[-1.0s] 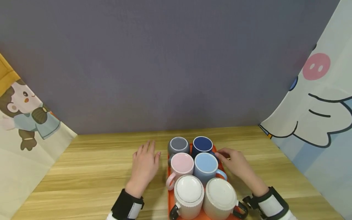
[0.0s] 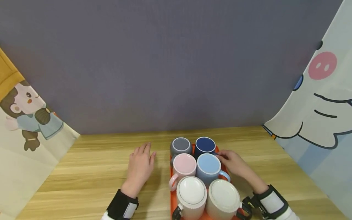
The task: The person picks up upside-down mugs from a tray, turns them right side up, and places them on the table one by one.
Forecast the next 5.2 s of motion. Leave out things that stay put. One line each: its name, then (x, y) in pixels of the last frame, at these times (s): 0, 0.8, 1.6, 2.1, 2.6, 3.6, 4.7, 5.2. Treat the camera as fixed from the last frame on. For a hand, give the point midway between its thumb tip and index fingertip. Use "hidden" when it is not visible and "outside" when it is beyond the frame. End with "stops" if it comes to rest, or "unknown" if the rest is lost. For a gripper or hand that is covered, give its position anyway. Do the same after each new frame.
dark blue mug: (205, 146) (204, 146) (205, 142) (207, 138) (208, 132) (208, 124) (206, 118) (202, 117)
left hand: (153, 149) (139, 150) (131, 151) (127, 152) (119, 151) (130, 145) (160, 135) (172, 135)
right hand: (218, 158) (218, 157) (218, 151) (221, 144) (222, 139) (225, 131) (224, 126) (222, 125)

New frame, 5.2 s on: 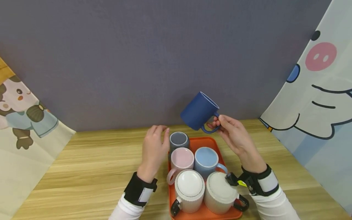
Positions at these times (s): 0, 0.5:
left hand: (169, 130) (179, 130)

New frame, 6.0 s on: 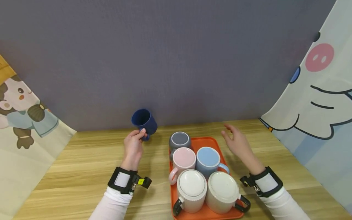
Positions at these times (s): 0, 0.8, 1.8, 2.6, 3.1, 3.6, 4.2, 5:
dark blue mug: (144, 123) (134, 128) (128, 132) (130, 132) stops
left hand: (143, 131) (133, 135) (128, 138) (129, 137) (127, 135) (143, 131) (165, 142) (175, 154)
right hand: (226, 129) (234, 137) (244, 140) (246, 141) (244, 140) (234, 135) (226, 134) (219, 134)

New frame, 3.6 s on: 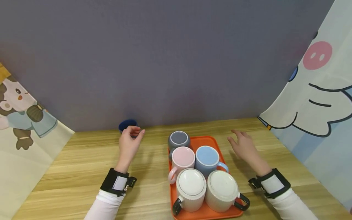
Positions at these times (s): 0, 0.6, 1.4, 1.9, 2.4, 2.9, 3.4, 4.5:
gray mug with white interior: (179, 139) (179, 139) (179, 139) (179, 139) (180, 139) (179, 138) (177, 136) (175, 119)
left hand: (142, 130) (164, 141) (174, 154) (175, 153) (174, 153) (173, 151) (171, 146) (169, 128)
right hand: (233, 134) (225, 133) (218, 133) (215, 132) (217, 131) (215, 129) unknown

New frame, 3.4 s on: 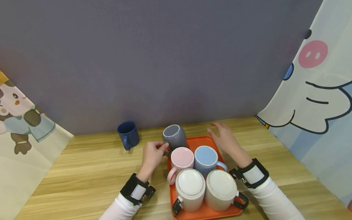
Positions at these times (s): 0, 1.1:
gray mug with white interior: (175, 136) (172, 120)
left hand: (169, 146) (167, 129)

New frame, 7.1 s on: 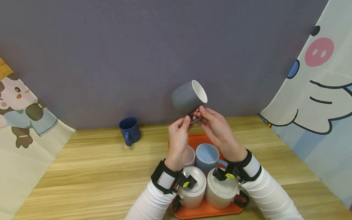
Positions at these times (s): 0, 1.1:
left hand: (193, 116) (180, 120)
right hand: (202, 108) (194, 105)

